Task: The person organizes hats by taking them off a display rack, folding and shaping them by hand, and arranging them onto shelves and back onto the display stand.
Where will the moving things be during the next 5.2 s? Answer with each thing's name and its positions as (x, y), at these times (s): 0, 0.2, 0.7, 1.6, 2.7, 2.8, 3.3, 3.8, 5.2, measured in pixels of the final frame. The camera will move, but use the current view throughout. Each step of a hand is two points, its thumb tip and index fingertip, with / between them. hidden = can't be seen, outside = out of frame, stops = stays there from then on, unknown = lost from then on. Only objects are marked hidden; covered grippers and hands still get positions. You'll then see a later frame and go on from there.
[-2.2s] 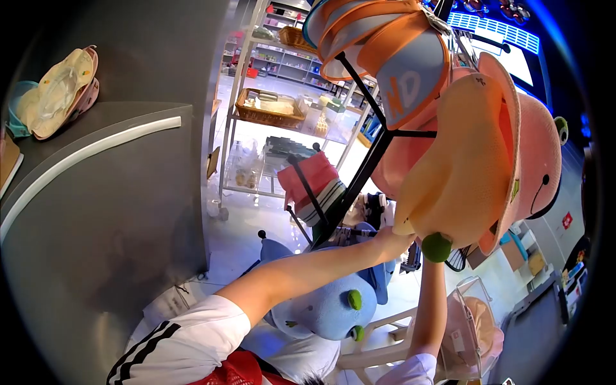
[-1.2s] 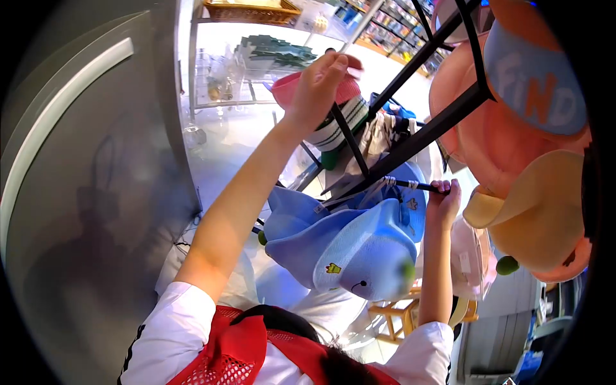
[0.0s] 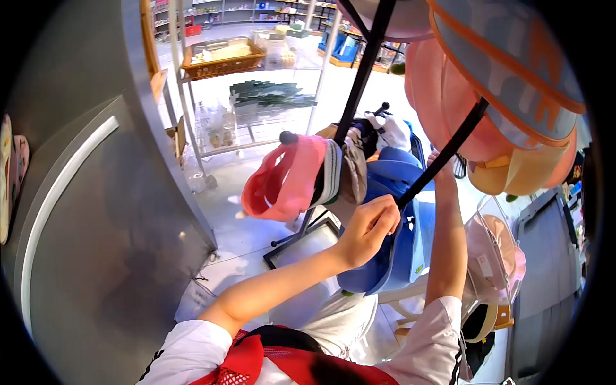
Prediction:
black metal hat rack: (380, 159) (386, 174) (386, 175) (464, 24) stops
pink knit visor: (284, 178) (284, 178) (284, 178) (289, 196) (257, 188) (237, 188) (101, 227) hidden hidden
left hand: (393, 207)/(386, 226) (365, 153)/(366, 149) (327, 148)/(326, 143) (311, 145)/(305, 137) (282, 151)/(290, 141) (261, 151)/(276, 130) (142, 141)/(140, 101) unknown
right hand: (446, 137)/(441, 144) (446, 143)/(443, 151) (444, 141)/(440, 150) (454, 216)/(454, 210) (278, 160)/(305, 140) (260, 161)/(282, 129) (144, 188)/(165, 93) unknown

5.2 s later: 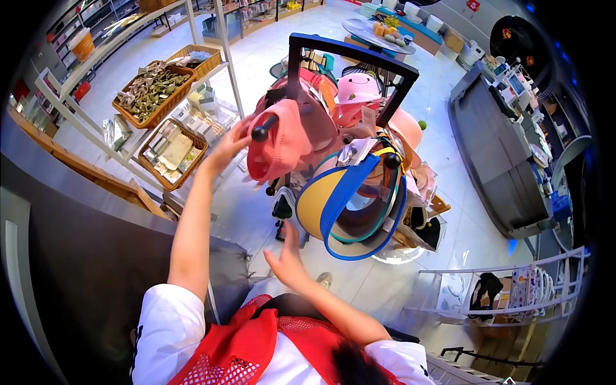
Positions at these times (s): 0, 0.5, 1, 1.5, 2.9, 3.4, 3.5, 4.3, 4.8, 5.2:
green and white visor: (283, 204) (283, 204) (283, 204) (255, 253) (263, 164) (265, 160) (268, 166) stops
left hand: (252, 139)/(255, 117) (242, 138)/(256, 135) (246, 240)/(255, 238) (249, 254)/(247, 230) (264, 125)/(267, 109) (255, 132)/(261, 117) (248, 151)/(250, 139) (284, 236)/(275, 229) (367, 278)/(360, 277) (400, 260)/(395, 256)
right hand: (268, 249)/(286, 221) (288, 200)/(295, 183) (295, 207)/(300, 199) (253, 249)/(255, 237) (275, 188)/(277, 178) (280, 208)/(284, 204) (279, 226)/(280, 223) (413, 204)/(411, 202) (411, 200)/(410, 193) (415, 199)/(415, 197)

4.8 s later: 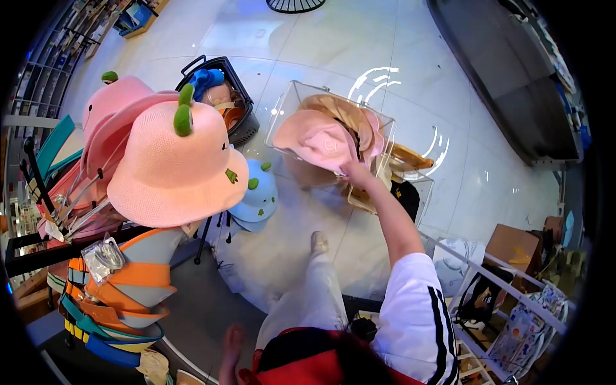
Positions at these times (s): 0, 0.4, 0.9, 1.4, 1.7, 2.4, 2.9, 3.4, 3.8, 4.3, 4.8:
tan straw visor with peach bow: hidden hidden (188, 383) (188, 383) (188, 383) (178, 384) outside outside outside outside outside
light teal visor: hidden hidden (157, 384) (157, 384) (157, 384) (157, 384) (157, 384) (157, 384) (157, 384) outside outside
right hand: (342, 179)/(342, 166) (349, 176)/(349, 172) (348, 275)/(349, 261) (253, 301)/(250, 292) (225, 328)/(221, 322) (171, 347)/(171, 340) outside outside outside outside outside

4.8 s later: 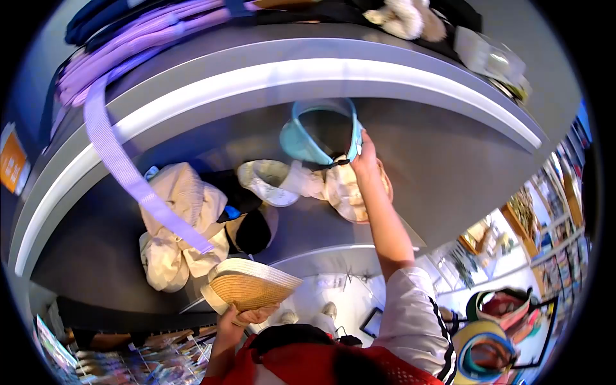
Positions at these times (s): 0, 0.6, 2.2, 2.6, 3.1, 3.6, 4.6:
tan straw visor with peach bow: (247, 287) (316, 279) (455, 261) (454, 277) (436, 319) (411, 360) (416, 359)
white straw visor with lilac bow: (260, 268) (345, 276) (473, 265) (477, 268) (462, 299) (441, 330) (446, 329)
light teal visor: (322, 133) (404, 277) hidden hidden (546, 313) (532, 330) (528, 321)
left hand: (232, 307)/(238, 292) (297, 281)/(312, 277) (467, 255)/(461, 245) (465, 294)/(455, 277) unknown
right hand: (363, 129)/(353, 122) (421, 289)/(438, 267) unknown

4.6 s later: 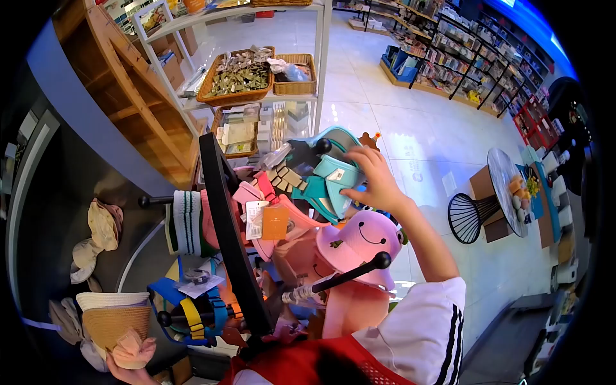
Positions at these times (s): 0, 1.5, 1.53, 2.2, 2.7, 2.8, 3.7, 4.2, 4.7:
tan straw visor with peach bow: (117, 330) (100, 287) (99, 290) (163, 293) (172, 283) (173, 285) (177, 282) stops
white straw visor with lilac bow: (114, 299) (110, 267) (111, 269) (182, 287) (249, 252) (255, 255) (242, 255) (244, 249) (221, 245)
light teal visor: (337, 171) (202, 243) (202, 243) hidden hidden hidden hidden hidden hidden
left hand: (102, 349)/(107, 333) (98, 292)/(97, 285) (99, 292)/(100, 286) (154, 289)/(160, 287) (166, 281)/(170, 280) (167, 283)/(171, 282) (170, 279)/(174, 278) stops
right hand: (347, 188)/(347, 158) outside outside (192, 299)/(192, 302) (257, 242)/(264, 246) (266, 245)/(273, 249) (243, 268)/(245, 259) (235, 263)/(234, 259) (212, 258)/(212, 256)

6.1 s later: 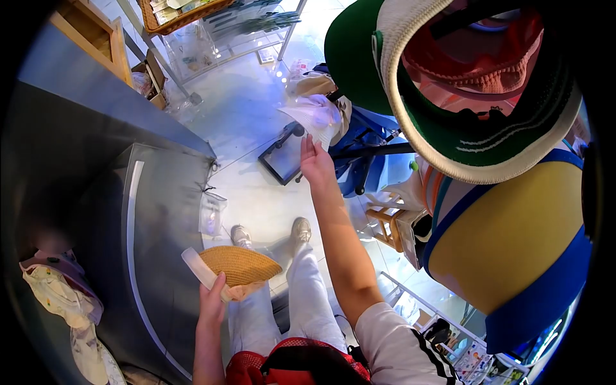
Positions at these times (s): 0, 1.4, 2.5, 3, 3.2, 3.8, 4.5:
tan straw visor with peach bow: (234, 269) (284, 201) (289, 137) (283, 126) (284, 133) (284, 140) (262, 142)
white straw visor with lilac bow: (316, 117) (304, 105) (304, 105) (304, 105) (304, 105) (312, 109) (318, 116)
left hand: (222, 275)/(219, 264) (260, 127)/(271, 137) (279, 112)/(285, 121) (291, 133)/(286, 123) (285, 142)/(284, 134) (283, 147)/(282, 138) (254, 154)/(257, 146)
right hand: (320, 140)/(314, 136) (345, 142)/(343, 136) (304, 133)/(297, 134) (311, 156)/(310, 150) (315, 155)/(317, 147) (330, 123)/(338, 119) (332, 98)/(327, 99)

